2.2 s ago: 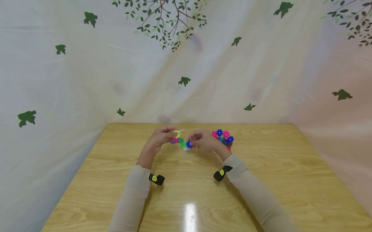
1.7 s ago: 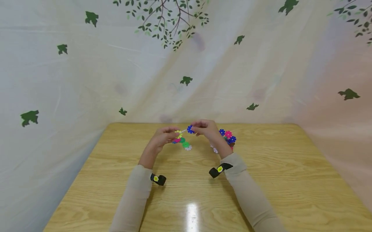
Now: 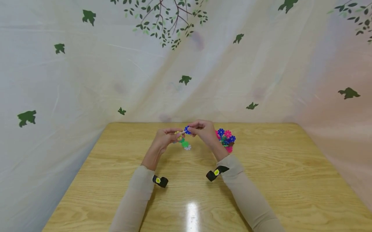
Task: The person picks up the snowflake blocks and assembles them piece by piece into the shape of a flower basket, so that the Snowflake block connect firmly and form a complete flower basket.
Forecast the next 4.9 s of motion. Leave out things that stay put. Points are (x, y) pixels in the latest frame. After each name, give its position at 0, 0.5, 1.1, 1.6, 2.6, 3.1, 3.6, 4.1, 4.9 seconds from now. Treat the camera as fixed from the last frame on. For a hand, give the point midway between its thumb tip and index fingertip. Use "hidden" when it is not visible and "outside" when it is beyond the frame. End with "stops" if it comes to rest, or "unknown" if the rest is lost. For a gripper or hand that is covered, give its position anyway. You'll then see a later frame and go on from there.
yellow and white snowflake block assembly: (179, 135) (176, 137) (169, 134) (168, 134) (168, 137) (169, 139) (170, 139) (169, 139) (166, 138)
dark blue snowflake block: (188, 130) (186, 130) (175, 127) (173, 126) (173, 128) (176, 130) (177, 130) (174, 128) (170, 128)
light green snowflake block: (185, 144) (185, 144) (185, 144) (184, 144) (180, 127) (181, 128) (181, 128) (181, 127) (176, 126)
left hand: (182, 132) (184, 130) (174, 127) (173, 127) (173, 127) (176, 128) (177, 128) (179, 128) (175, 125)
right hand: (189, 127) (187, 127) (186, 141) (185, 144) (182, 127) (182, 127) (183, 127) (181, 127) (187, 148)

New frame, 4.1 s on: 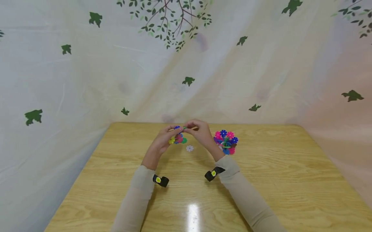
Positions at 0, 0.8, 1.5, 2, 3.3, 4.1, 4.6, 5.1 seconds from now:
yellow and white snowflake block assembly: (172, 140) (169, 138) (168, 139) (169, 140) (169, 141) (166, 143) stops
dark blue snowflake block: (177, 129) (173, 129) (173, 131) (174, 131) (175, 131) (169, 133) stops
white snowflake block: (189, 148) (189, 149) (189, 139) (187, 128) (186, 130) (177, 125) stops
left hand: (182, 128) (177, 126) (178, 127) (179, 128) (181, 129) (176, 125) stops
right hand: (184, 128) (190, 149) (190, 137) (189, 125) (188, 127) (184, 130) (184, 140) (183, 142)

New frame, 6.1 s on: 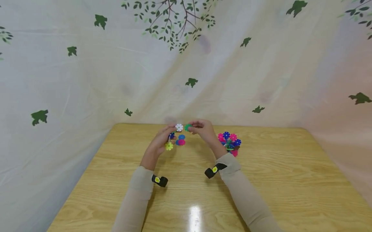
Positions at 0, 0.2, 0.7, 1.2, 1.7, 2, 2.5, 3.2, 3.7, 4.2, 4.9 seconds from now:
yellow and white snowflake block assembly: (169, 146) (170, 145) (171, 146) (175, 143) (176, 144) (175, 144) (175, 144) (180, 147) (180, 148) (180, 148) (170, 145)
dark blue snowflake block: (172, 136) (172, 136) (174, 136) (178, 133) (178, 134) (178, 133) (178, 133) (181, 137) (180, 138) (180, 137) (169, 134)
white snowflake block: (179, 128) (180, 128) (182, 128) (185, 126) (185, 126) (185, 126) (185, 126) (184, 125) (185, 125) (184, 125) (172, 122)
dark green snowflake block: (188, 128) (187, 127) (187, 128) (189, 126) (189, 125) (189, 125) (189, 125) (190, 126) (190, 126) (189, 126) (179, 123)
left hand: (178, 126) (178, 127) (180, 127) (183, 125) (183, 125) (183, 125) (184, 126) (187, 127) (186, 127) (186, 127) (177, 122)
right hand: (188, 126) (188, 126) (188, 127) (191, 125) (192, 124) (191, 124) (192, 124) (192, 125) (192, 125) (191, 125) (184, 135)

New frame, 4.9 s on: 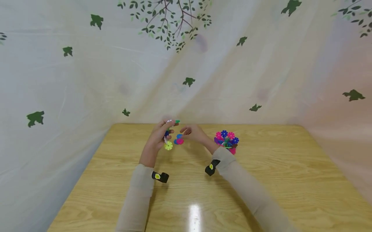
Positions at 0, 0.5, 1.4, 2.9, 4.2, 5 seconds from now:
dark blue snowflake block: (167, 133) (166, 134) (168, 137) (170, 137) (164, 139) (164, 141)
white snowflake block: (170, 121) (169, 121) (171, 123) (174, 124) hidden (166, 130)
pink snowflake block: (180, 141) (180, 141) (184, 141) (186, 123) (174, 120) (174, 121)
right hand: (182, 134) (180, 141) (185, 138) (187, 121) (179, 139) (179, 144)

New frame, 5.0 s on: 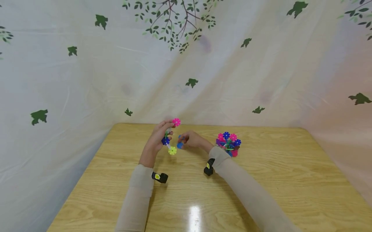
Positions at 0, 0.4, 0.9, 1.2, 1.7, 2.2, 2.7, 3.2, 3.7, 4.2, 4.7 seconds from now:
yellow and white snowflake block assembly: (171, 150) (172, 150) (176, 153) (178, 155) (178, 156) (180, 158) (182, 158) (180, 158) (174, 154) stops
dark blue snowflake block: (166, 141) (167, 142) (169, 145) (171, 147) (172, 148) (173, 151) (174, 151) (172, 151) (165, 148) (166, 149) (168, 149)
light green snowflake block: (166, 135) (167, 136) (170, 138) (173, 140) (173, 141) (174, 144) (174, 144) (172, 144) (164, 141) (165, 142) (167, 142)
white snowflake block: (169, 130) (170, 131) (173, 133) (175, 135) hidden hidden hidden hidden hidden hidden hidden
pink snowflake block: (177, 122) (177, 123) (180, 126) (182, 128) (182, 129) (181, 130) (182, 129) (179, 127) (169, 124) (170, 125) (173, 125)
light blue snowflake block: (180, 146) (186, 149) (189, 131) (189, 128) (188, 128) (186, 130) (187, 129) (185, 128) (176, 125) (177, 126) (180, 127)
light blue snowflake block: (181, 137) (181, 137) (181, 137) (181, 137) (181, 137) (181, 137) (181, 137) (181, 137) (181, 137) (181, 139) (188, 143)
left hand: (175, 123) (176, 123) (179, 124) (181, 126) (182, 127) (181, 128) (182, 128) (183, 128) (173, 124) (174, 125) (177, 127)
right hand: (180, 145) (187, 147) (190, 130) (191, 127) (189, 128) (187, 129) (188, 128) (186, 129) (183, 136) (182, 140) (188, 141)

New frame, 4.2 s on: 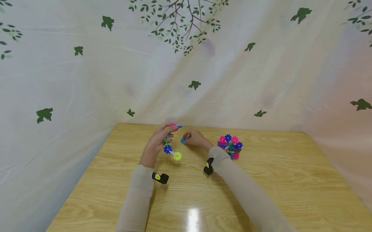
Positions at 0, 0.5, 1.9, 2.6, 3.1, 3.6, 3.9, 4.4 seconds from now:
pink snowflake block: (173, 126) (175, 126) (179, 129) (179, 130) (179, 131) (179, 131) (179, 132) (183, 131)
light blue snowflake block: (180, 127) (183, 128) (185, 131) (185, 131) (186, 132) (186, 133) (185, 133) (189, 132)
light blue snowflake block: (183, 140) (189, 144) (191, 130) (191, 130) (191, 131) (191, 132) (190, 133) (194, 133)
left hand: (176, 126) (180, 128) (184, 130) (186, 130) (187, 132) (186, 132) stops
right hand: (184, 141) (190, 142) (193, 128) (193, 127) (193, 128) (192, 129) stops

